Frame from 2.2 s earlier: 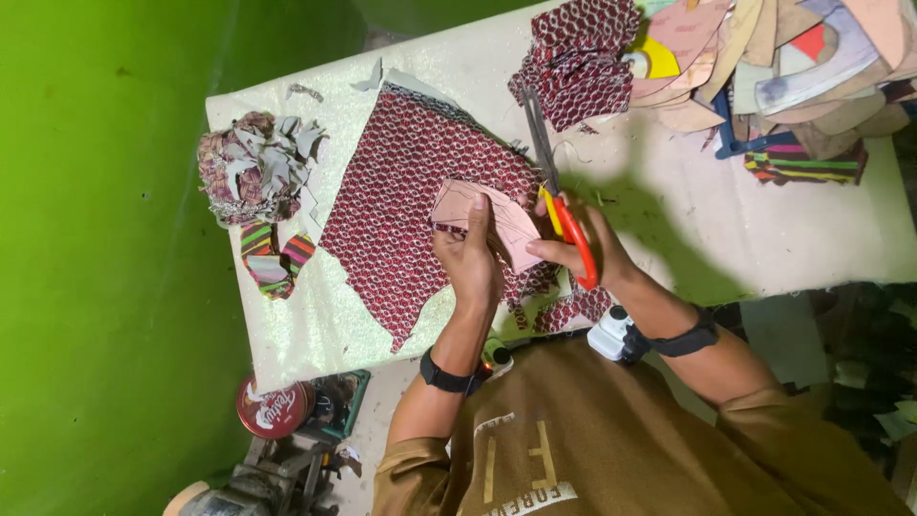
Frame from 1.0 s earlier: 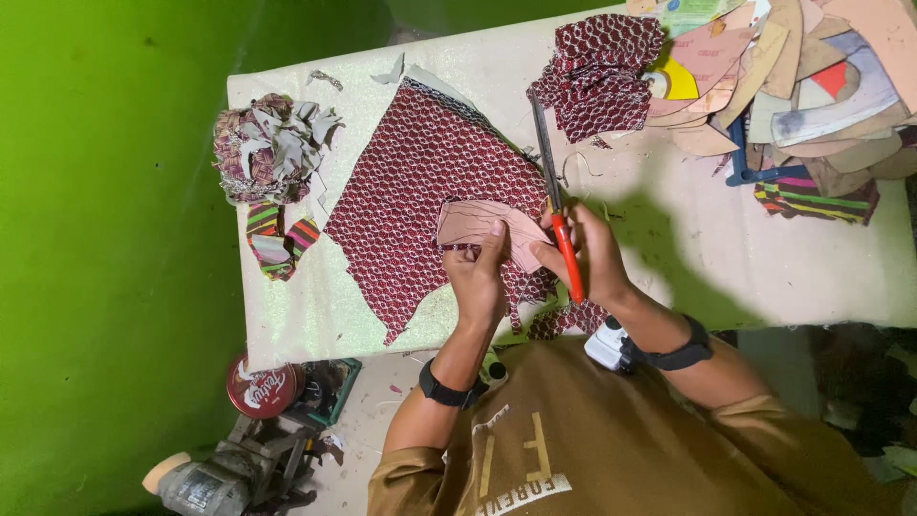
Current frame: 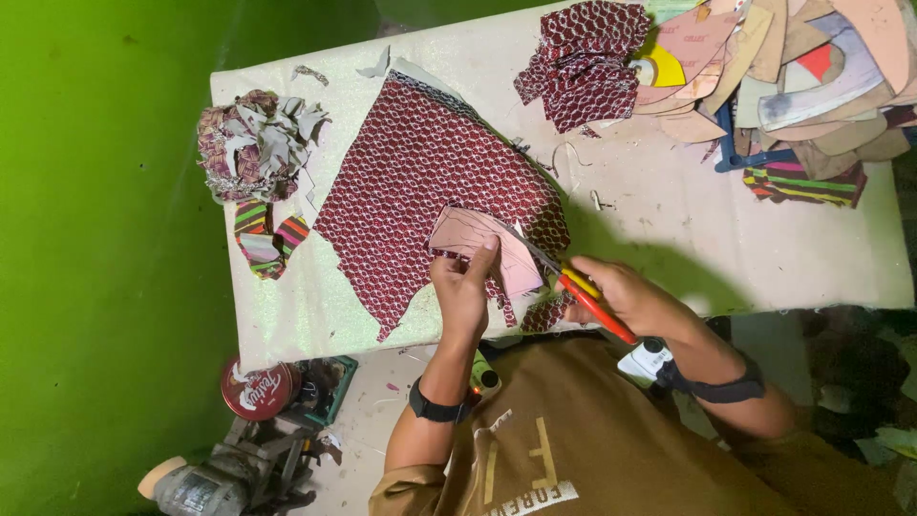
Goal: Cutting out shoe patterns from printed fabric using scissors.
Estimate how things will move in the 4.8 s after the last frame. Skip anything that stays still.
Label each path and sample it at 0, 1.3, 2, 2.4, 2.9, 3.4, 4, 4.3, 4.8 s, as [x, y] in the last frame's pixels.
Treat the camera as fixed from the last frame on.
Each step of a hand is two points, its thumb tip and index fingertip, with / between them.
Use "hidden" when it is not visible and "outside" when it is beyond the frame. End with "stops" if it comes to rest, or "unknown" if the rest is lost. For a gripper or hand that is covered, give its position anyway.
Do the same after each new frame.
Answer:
scissors with orange and yellow handles: [559, 272] [541, 282] [539, 292] stops
pink shoe template with printed fabric piece: [490, 244] [474, 259] [464, 267] [467, 270] [467, 273] [473, 274] [476, 278] stops
left hand: [492, 243]/[496, 254] [476, 256]/[482, 263] [468, 267]/[472, 274] [472, 270]/[475, 274] [474, 277]/[478, 285] [480, 277]/[482, 278] [484, 283]/[486, 287] stops
right hand: [565, 315]/[561, 285] [555, 315]/[548, 306] [557, 334]/[543, 305] [543, 324]/[543, 304] [546, 336]/[539, 308] [555, 328]/[541, 306] [559, 333]/[544, 309] [557, 326]/[542, 311] [551, 334]/[538, 306]

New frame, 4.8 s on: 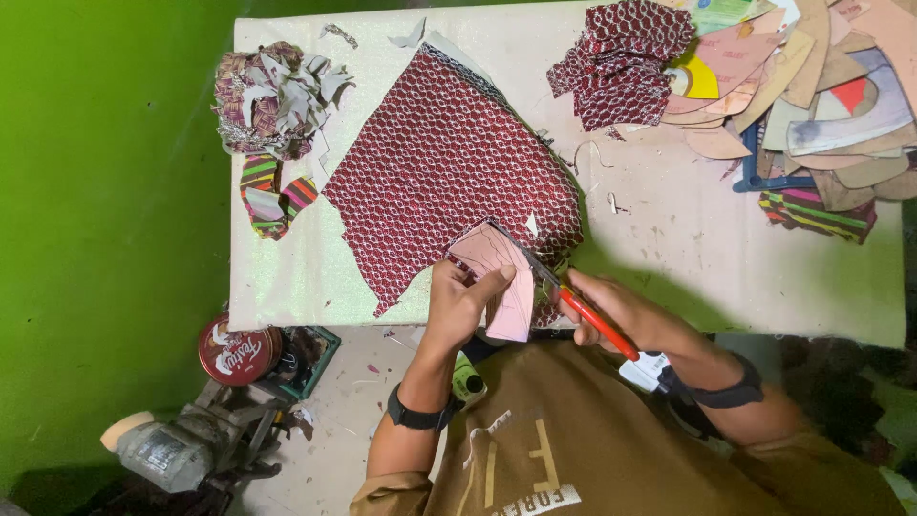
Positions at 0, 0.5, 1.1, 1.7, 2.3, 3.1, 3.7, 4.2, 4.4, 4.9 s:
scissors with orange and yellow handles: [557, 285] [556, 282] [573, 226] [566, 232] [586, 242] [569, 270] [462, 295] [418, 294] [414, 294] [406, 298]
pink shoe template with printed fabric piece: [502, 267] [507, 269] [520, 256] [523, 261] [526, 261] [490, 269] [399, 285] [365, 286] stops
left hand: [508, 274]/[509, 273] [512, 274]/[515, 269] [522, 257]/[525, 264] [510, 243]/[513, 242] [511, 242]/[514, 241] [474, 247]/[477, 235] [388, 260]/[396, 249] [354, 261]/[362, 248] stops
right hand: [567, 328]/[555, 298] [568, 342]/[557, 300] [544, 275]/[556, 251] [546, 278]/[557, 255] [581, 280]/[572, 263] [566, 312]/[580, 269] [466, 349]/[459, 286] [414, 349]/[423, 287] [409, 348]/[417, 290] [390, 344]/[418, 309]

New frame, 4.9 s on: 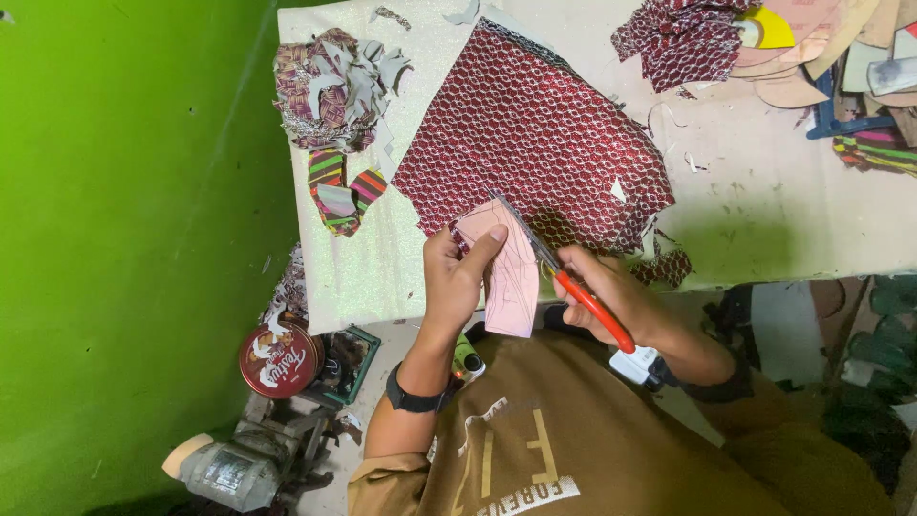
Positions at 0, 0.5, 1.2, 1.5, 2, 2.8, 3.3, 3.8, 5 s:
scissors with orange and yellow handles: [557, 269] [552, 269] [554, 271] [554, 270] [555, 266] [558, 264] [604, 221] [596, 216] [601, 285]
pink shoe template with printed fabric piece: [510, 264] [507, 265] [509, 269] [509, 271] [510, 273] [517, 278] [524, 289] [543, 297] [511, 304]
left hand: [500, 232]/[504, 225] [496, 233]/[499, 223] [501, 238]/[505, 230] [502, 239]/[507, 231] [506, 243]/[513, 236] [517, 245]/[524, 242] [534, 260]/[536, 254] [563, 272]/[560, 267] [543, 276]/[532, 276]
right hand: [556, 318]/[562, 281] [549, 317]/[559, 282] [549, 320]/[557, 280] [554, 325]/[556, 276] [558, 325]/[556, 270] [555, 312]/[561, 271] [578, 262]/[583, 225] [567, 257]/[583, 219] [611, 342]/[600, 270]

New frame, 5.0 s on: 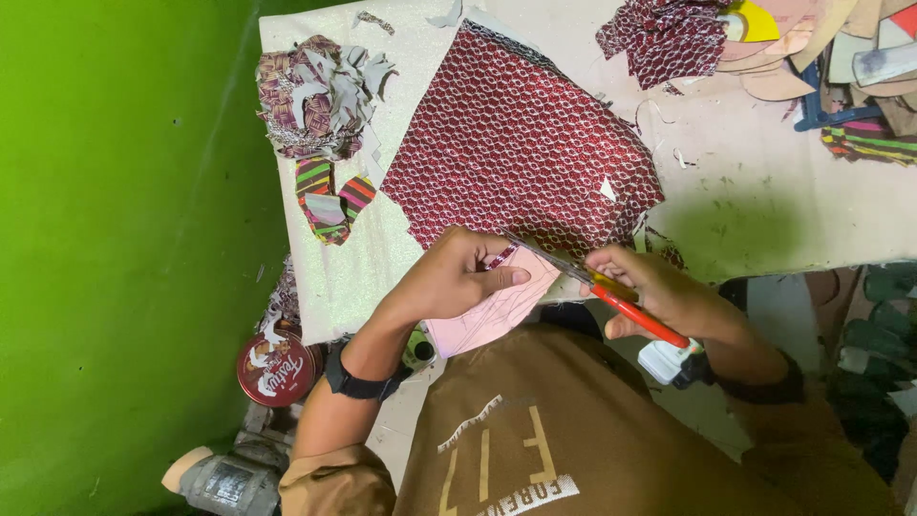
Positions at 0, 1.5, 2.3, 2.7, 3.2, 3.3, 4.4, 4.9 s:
scissors with orange and yellow handles: [590, 281] [582, 295] [588, 246] [584, 231] [658, 212] [675, 209] [740, 165] [743, 247]
pink shoe template with printed fabric piece: [497, 305] [485, 318] [490, 316] [517, 307] [567, 258] [576, 249] [638, 159] [660, 149]
left hand: [527, 276]/[518, 276] [515, 291]/[501, 302] [522, 290]/[521, 292] [553, 280]/[549, 281] [548, 250]/[556, 247] [544, 239]/[554, 233] [656, 179]/[639, 168] [677, 173]/[662, 157]
right hand: [602, 338]/[589, 266] [597, 361]/[584, 290] [570, 290]/[579, 257] [563, 275]/[572, 238] [616, 247]/[644, 218] [629, 240]/[660, 213] [714, 211]/[731, 188] [750, 275]/[739, 257]

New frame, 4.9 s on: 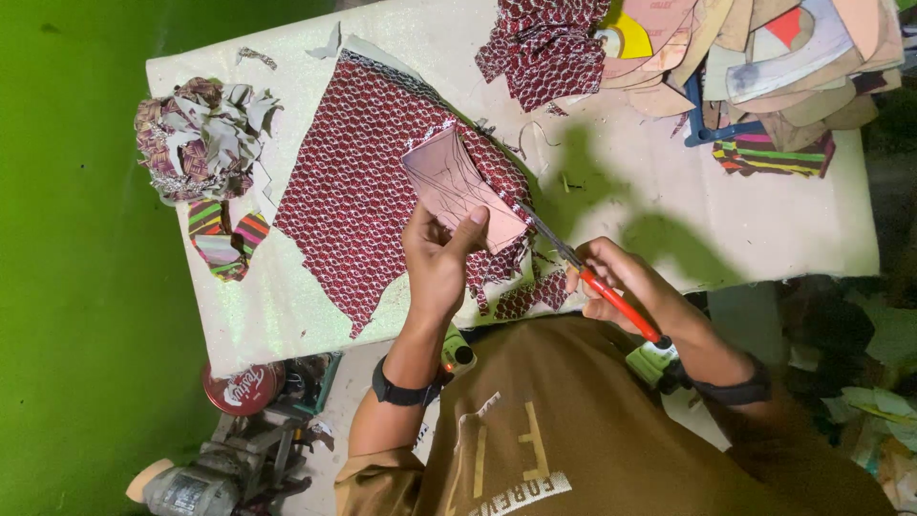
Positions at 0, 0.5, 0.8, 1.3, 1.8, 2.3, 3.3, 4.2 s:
scissors with orange and yellow handles: [579, 267] [583, 245] [577, 252] [572, 261] [567, 260] [559, 259] [549, 268] [541, 273]
pink shoe template with printed fabric piece: [463, 188] [470, 190] [469, 190] [478, 187] [478, 188] [472, 191] [456, 205] [452, 218]
left hand: [480, 210]/[469, 194] [489, 213]/[477, 194] [487, 211]/[475, 192] [493, 207]/[482, 186] [494, 209]/[484, 189] [488, 211]/[477, 191] [471, 220]/[461, 202] [467, 232]/[457, 218]
right hand: [584, 295]/[578, 276] [584, 268]/[582, 254] [588, 274]/[576, 262] [576, 296]/[570, 273] [568, 304]/[567, 273] [561, 305]/[565, 269] [556, 303]/[564, 286] [553, 337]/[559, 293]

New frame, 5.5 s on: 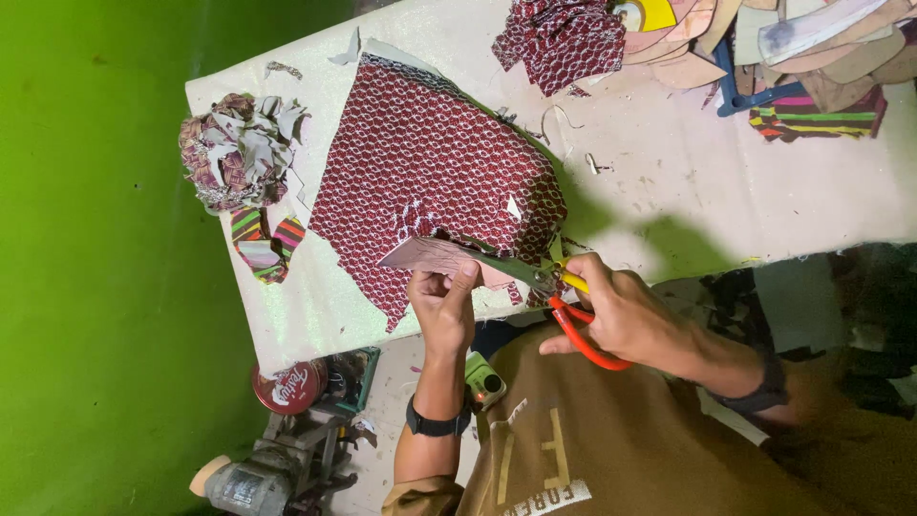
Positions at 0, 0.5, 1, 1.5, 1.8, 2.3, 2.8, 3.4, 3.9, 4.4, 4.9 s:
pink shoe template with printed fabric piece: [446, 259] [442, 264] [439, 260] [449, 264] [451, 263] [450, 263] [452, 264] [458, 268] [464, 267] [465, 265] [455, 250]
left hand: [470, 266]/[461, 256] [468, 271]/[462, 260] [469, 270]/[462, 253] [476, 271]/[470, 261] [481, 271]/[476, 260] [480, 271]/[476, 264] [479, 271]/[472, 256] [488, 276]/[482, 258] [491, 276]/[487, 259] [495, 277]/[490, 260] [481, 263]/[472, 248]
right hand: [547, 353]/[571, 270] [545, 353]/[570, 268] [544, 346]/[572, 268] [546, 361]/[567, 262] [543, 361]/[569, 261] [544, 369]/[568, 256] [543, 362]/[573, 260] [543, 357]/[574, 260] [542, 356]/[573, 256] [541, 362]/[572, 253] [567, 366]/[580, 262]

